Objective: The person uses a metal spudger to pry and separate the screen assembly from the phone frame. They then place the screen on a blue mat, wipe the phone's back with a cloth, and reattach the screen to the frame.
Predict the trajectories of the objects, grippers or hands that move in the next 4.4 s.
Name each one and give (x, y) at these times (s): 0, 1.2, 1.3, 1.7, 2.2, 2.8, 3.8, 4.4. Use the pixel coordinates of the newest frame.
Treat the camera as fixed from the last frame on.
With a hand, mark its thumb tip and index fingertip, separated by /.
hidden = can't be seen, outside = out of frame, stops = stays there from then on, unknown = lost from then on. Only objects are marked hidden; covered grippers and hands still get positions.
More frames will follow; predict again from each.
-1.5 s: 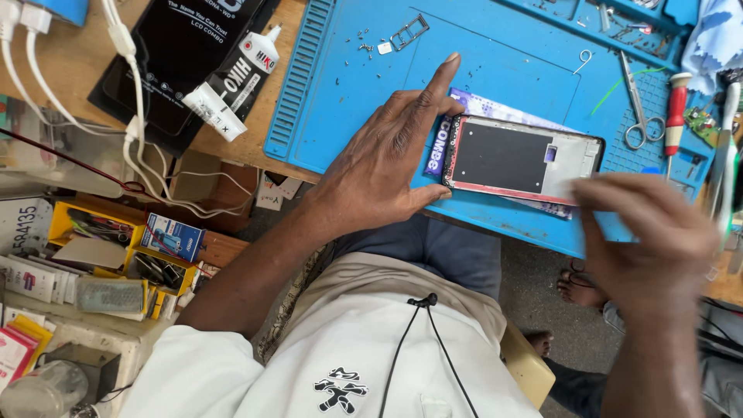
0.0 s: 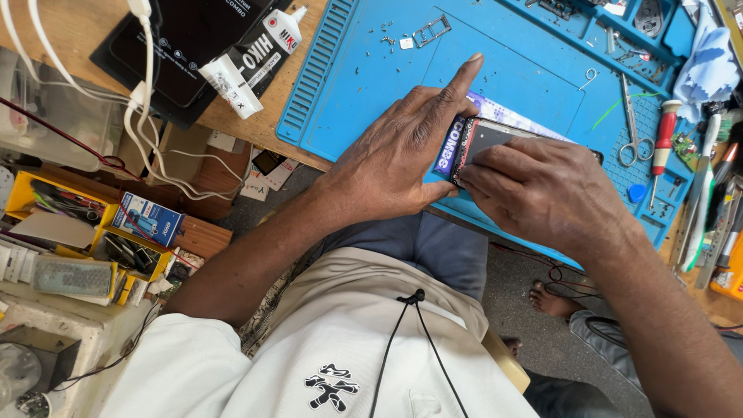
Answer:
phone frame: (511, 139) (552, 188) (549, 188) (556, 179) (534, 170) (531, 164) stops
long metal tweezers: (687, 221) (687, 221) (687, 221) (704, 217) (670, 217) (614, 218) (551, 238) (555, 234)
left hand: (451, 197)/(469, 61) (456, 208)/(490, 74) (453, 208)/(489, 72) (458, 203)/(496, 61) (449, 198)/(470, 64) (446, 196)/(467, 57) stops
right hand: (475, 189)/(467, 176) (729, 225)/(733, 213) (695, 243)/(705, 232) (690, 245)/(698, 235) unknown

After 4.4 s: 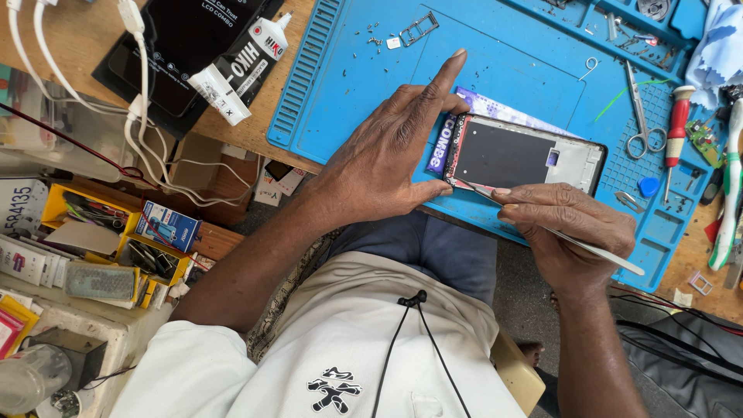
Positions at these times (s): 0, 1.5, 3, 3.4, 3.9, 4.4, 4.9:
phone frame: (526, 159) (530, 147) (534, 172) stops
long metal tweezers: (555, 232) (468, 181) outside outside outside outside outside
left hand: (447, 195)/(450, 57) (441, 191)/(452, 54) (446, 196)/(487, 62) (446, 202)/(496, 62) (448, 210)/(491, 56) (465, 166)/(496, 92) (520, 284)/(551, 263)
right hand: (509, 213)/(511, 205) (467, 183)/(464, 167) (710, 289)/outside outside (694, 268)/(740, 239) outside (524, 313)/(512, 265)

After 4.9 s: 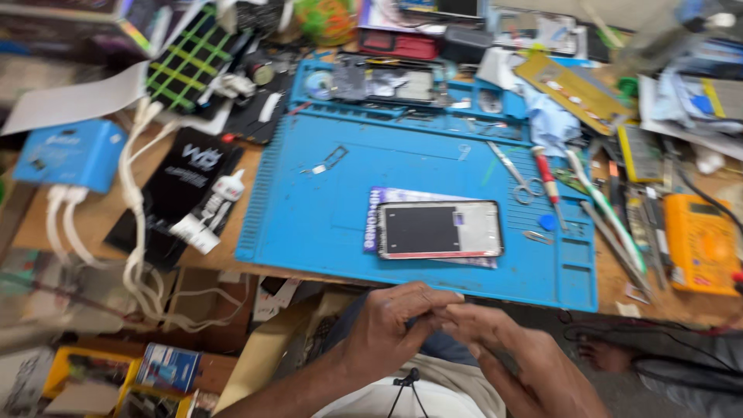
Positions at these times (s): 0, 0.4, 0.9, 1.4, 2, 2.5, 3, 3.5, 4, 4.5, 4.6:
small metal blade: (537, 237) (537, 237) (551, 247) (566, 259) (527, 261) (520, 255) (525, 258) (509, 255) stops
left hand: (447, 318)/(461, 295) (332, 342)/(344, 328) (276, 317)/(281, 295) (391, 282)/(371, 185) (392, 272)/(379, 181) stops
right hand: (479, 354)/(456, 312) (566, 267)/(560, 247) (558, 269)/(545, 249) (573, 261)/(564, 254) (531, 268)/(535, 254) (525, 264)/(530, 250) (530, 263)/(534, 253) (515, 255)/(525, 242) (511, 255)/(520, 240) stops

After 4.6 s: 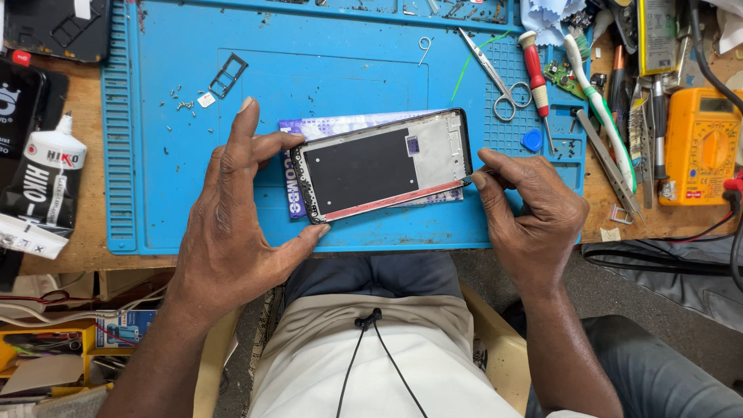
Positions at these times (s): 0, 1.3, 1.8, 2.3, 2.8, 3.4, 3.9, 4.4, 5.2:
phone frame: (383, 165) hidden (383, 166) (381, 167) (379, 163) (379, 164) (377, 156) (362, 158) (351, 171)
purple and white combo card: (332, 128) (332, 128) (332, 128) (332, 128) (332, 128) (332, 128) (332, 128) (290, 130) (257, 145)
small metal blade: (471, 176) (469, 179) (466, 179) (468, 176) (467, 177) (467, 176) (495, 164) (406, 196) (306, 179)
right hand: (477, 175)/(486, 153) (473, 176)/(482, 154) (470, 176)/(477, 156) (467, 178)/(474, 160) (471, 175)/(479, 156) (471, 171)/(481, 151) (498, 157)/(517, 142) (412, 192)/(420, 186) (317, 171)/(308, 161)

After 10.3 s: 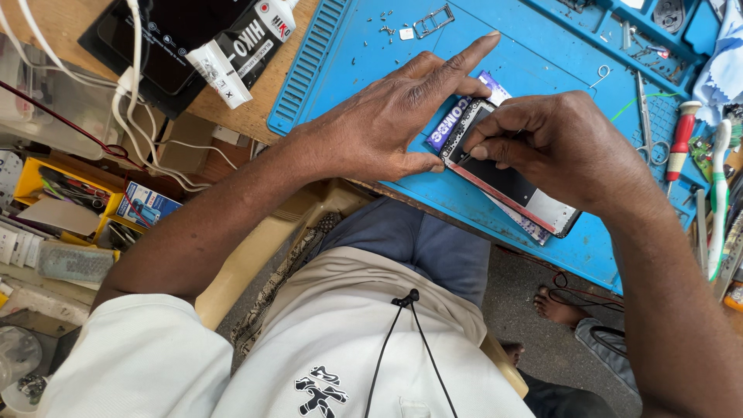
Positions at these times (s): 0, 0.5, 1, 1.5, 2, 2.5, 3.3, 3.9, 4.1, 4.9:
phone frame: (509, 170) (510, 169) (514, 166) (512, 167) (491, 142) (508, 169) (542, 180) stops
small metal blade: (464, 158) (466, 159) (582, 170) hidden hidden hidden (679, 238) stops
red adhesive strip: (500, 197) (500, 197) (500, 197) (500, 197) (464, 175) (529, 208) hidden hidden hidden hidden
left hand: (441, 173)/(492, 34) (438, 170)/(487, 37) (428, 170)/(485, 35) (427, 167)/(488, 36) (435, 167)/(487, 37) (431, 161)/(490, 39) (436, 123)/(483, 10) (561, 356)/(613, 336) (554, 329)/(571, 219) (672, 313)/(707, 175)
right hand: (473, 154)/(471, 147) (480, 154)/(471, 145) (602, 176)/(606, 159) (557, 187)/(555, 171) (459, 178)/(462, 160) (547, 193)/(555, 183) (575, 316)/(591, 286) (646, 402)/(591, 284) outside outside

